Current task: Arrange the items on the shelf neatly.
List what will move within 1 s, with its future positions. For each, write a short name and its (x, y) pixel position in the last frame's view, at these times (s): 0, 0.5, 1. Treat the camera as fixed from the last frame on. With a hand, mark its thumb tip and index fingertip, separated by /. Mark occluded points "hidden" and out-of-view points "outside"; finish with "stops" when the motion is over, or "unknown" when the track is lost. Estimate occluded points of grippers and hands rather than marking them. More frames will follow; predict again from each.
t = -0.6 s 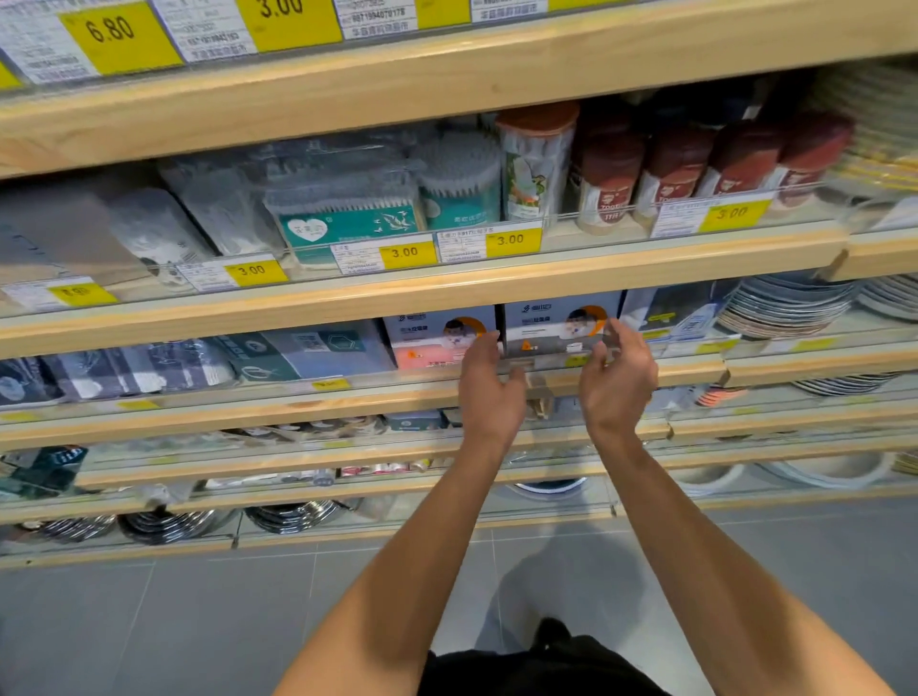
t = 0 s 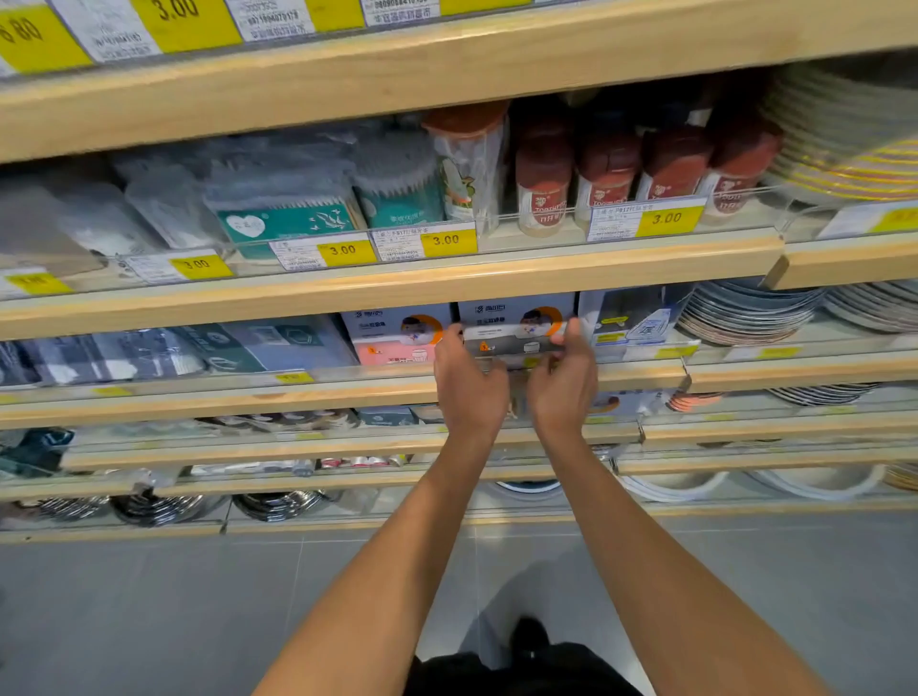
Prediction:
left hand: (499, 360)/(469, 327) (532, 361)/(524, 333) (599, 362)/(578, 314)
right hand: (550, 350)/(549, 347) (627, 339)/(625, 324) (653, 331)/(674, 327)

